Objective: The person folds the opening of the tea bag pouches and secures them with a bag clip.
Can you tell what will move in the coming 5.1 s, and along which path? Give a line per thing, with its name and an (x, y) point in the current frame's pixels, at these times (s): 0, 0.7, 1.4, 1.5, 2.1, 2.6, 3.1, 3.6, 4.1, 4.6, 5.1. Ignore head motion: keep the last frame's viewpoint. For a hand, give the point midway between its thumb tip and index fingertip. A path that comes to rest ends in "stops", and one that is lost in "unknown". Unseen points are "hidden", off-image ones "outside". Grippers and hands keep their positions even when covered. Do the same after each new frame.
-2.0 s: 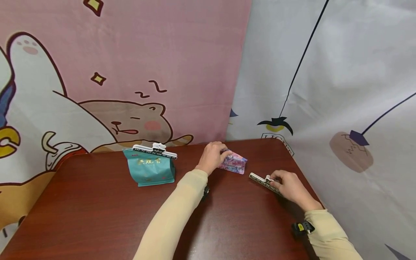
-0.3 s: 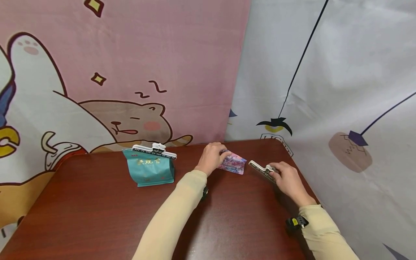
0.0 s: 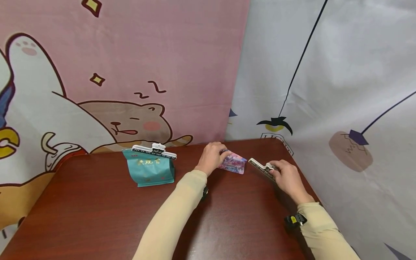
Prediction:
white bag clip: (263, 169) (261, 167) (259, 165) (259, 165) (257, 165) (255, 165) (253, 164) (251, 162) (250, 162) (248, 161) (246, 160)
right hand: (275, 167) (274, 165) (272, 162) (271, 162) (270, 162) (267, 161) (265, 161) (263, 160) (261, 159) (260, 158) (258, 156)

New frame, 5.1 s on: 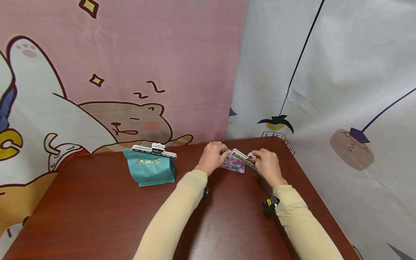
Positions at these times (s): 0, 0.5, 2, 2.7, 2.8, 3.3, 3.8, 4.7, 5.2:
white bag clip: (246, 159) (245, 158) (241, 157) (239, 156) (239, 156) (236, 155) (234, 153) stops
left hand: (235, 152) (234, 151) (224, 151) stops
right hand: (258, 155) (257, 155) (252, 153) (251, 153) (250, 153) (248, 152) (245, 150) stops

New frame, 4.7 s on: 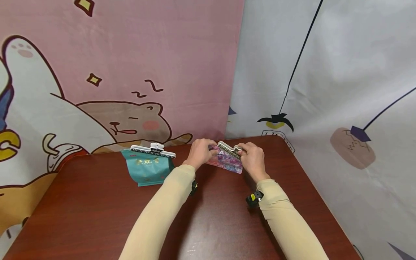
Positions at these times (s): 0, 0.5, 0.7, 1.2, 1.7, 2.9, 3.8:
left hand: (223, 149) (223, 149) (223, 149) (223, 149) (223, 149) (210, 159) (188, 172)
right hand: (242, 149) (243, 149) (243, 149) (242, 149) (243, 150) (241, 153) (241, 165)

